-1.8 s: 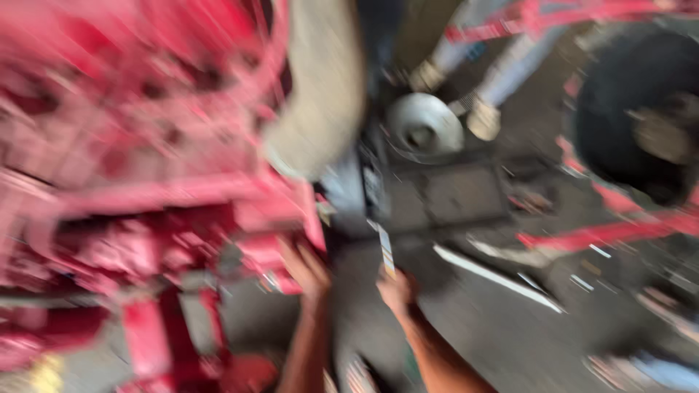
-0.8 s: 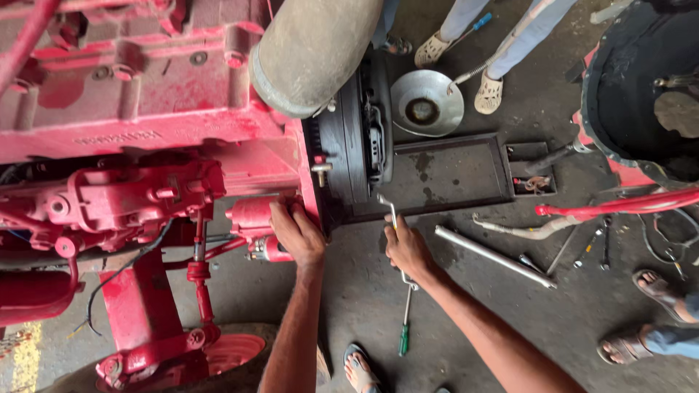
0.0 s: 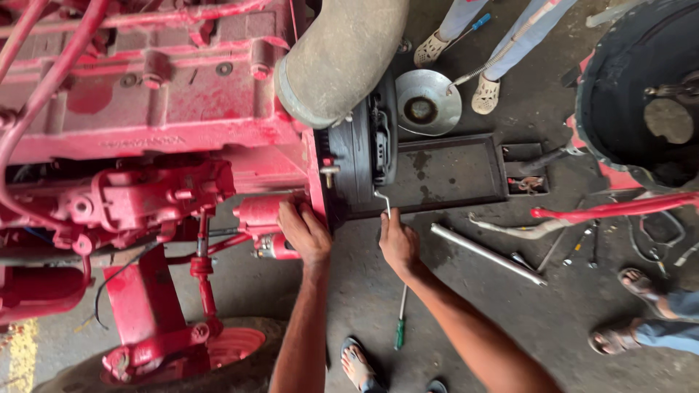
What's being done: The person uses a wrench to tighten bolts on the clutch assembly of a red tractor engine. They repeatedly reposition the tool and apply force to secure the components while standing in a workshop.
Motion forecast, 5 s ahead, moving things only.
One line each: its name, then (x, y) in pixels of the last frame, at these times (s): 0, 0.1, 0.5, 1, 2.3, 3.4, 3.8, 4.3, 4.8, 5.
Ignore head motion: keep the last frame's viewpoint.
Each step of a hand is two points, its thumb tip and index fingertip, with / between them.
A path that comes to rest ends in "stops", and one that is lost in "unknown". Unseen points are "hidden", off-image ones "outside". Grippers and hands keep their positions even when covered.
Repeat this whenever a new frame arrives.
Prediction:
offset ring wrench with yellow band: (390, 222) (394, 221) (403, 225) (394, 241) (390, 238) (385, 246) (411, 219) (398, 229) (413, 211) (403, 235)
right hand: (383, 219)/(389, 222) (383, 209)/(392, 211) (396, 212)/(401, 207) (380, 209)/(384, 208) (380, 207)/(387, 202) (385, 204)/(387, 205) (383, 195)/(381, 204) (398, 206)/(400, 204) (388, 191)/(392, 201) (387, 196)/(387, 201)

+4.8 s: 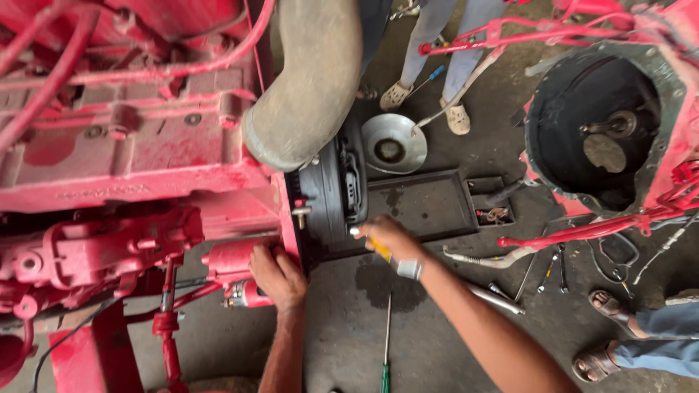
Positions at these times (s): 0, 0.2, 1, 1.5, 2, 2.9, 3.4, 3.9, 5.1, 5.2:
offset ring wrench with yellow band: (382, 251) (375, 275) (381, 266) (362, 273) (385, 262) (378, 284) (367, 279) (389, 261) (375, 267) (380, 278)
right hand: (356, 233)/(362, 242) (357, 237)/(357, 243) (357, 244)/(361, 247) (359, 247)/(366, 243) (355, 244)/(361, 248) (360, 251)/(365, 256) (363, 247)/(364, 248) (362, 241)/(358, 250) (358, 246)/(356, 242) (359, 242)/(358, 233)

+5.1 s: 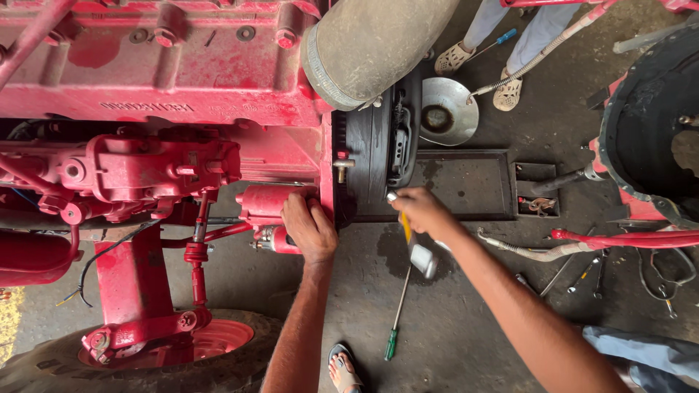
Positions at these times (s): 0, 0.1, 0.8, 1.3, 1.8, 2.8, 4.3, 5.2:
offset ring wrench with yellow band: (407, 230) (411, 243) (405, 250) (407, 240) (400, 246) (412, 229) (403, 248) (402, 237)
right hand: (393, 205)/(392, 201) (395, 201)/(395, 192) (402, 204)/(402, 200) (397, 195)/(397, 197) (400, 203)/(404, 202) (394, 195)/(395, 199) (400, 205)/(400, 205) (407, 203)/(408, 200)

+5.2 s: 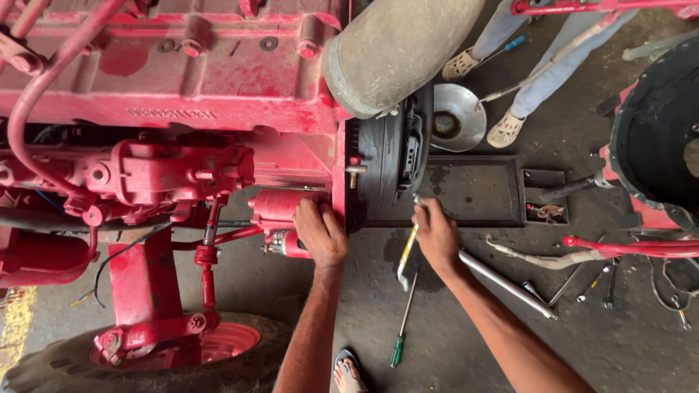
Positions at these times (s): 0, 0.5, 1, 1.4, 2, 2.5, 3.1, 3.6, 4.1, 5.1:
offset ring wrench with yellow band: (410, 243) (406, 255) (424, 242) (399, 248) (426, 227) (412, 247) (402, 246) stops
right hand: (415, 209)/(416, 206) (404, 204)/(408, 206) (404, 209)/(405, 212) (399, 207)/(401, 204) (401, 200)/(403, 207) (421, 206)/(420, 206) (400, 197)/(400, 206) stops

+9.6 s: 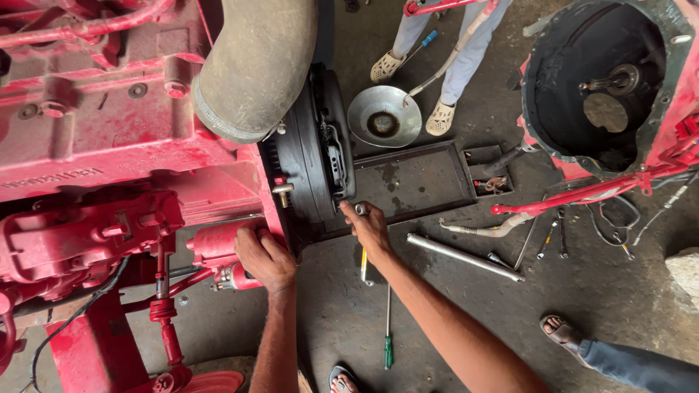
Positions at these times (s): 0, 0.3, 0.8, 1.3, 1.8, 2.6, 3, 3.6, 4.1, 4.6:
offset ring wrench with yellow band: (364, 247) (360, 244) (360, 249) (361, 245) (356, 245) (367, 245) (378, 281) (374, 317) (367, 323) (365, 326)
small clutch cover bolt: (342, 204) (341, 209) (339, 206) (339, 203) (338, 209) (356, 203) (364, 246) (355, 295) (342, 297) hidden
right hand: (342, 206)/(346, 214) (342, 209)/(342, 209) (342, 207)/(345, 213) (339, 205)/(344, 214) (336, 210)/(340, 212) (358, 204)/(358, 209) (374, 248)/(374, 244) (360, 296)/(355, 291) (337, 301)/(343, 300) (356, 314)/(360, 319)

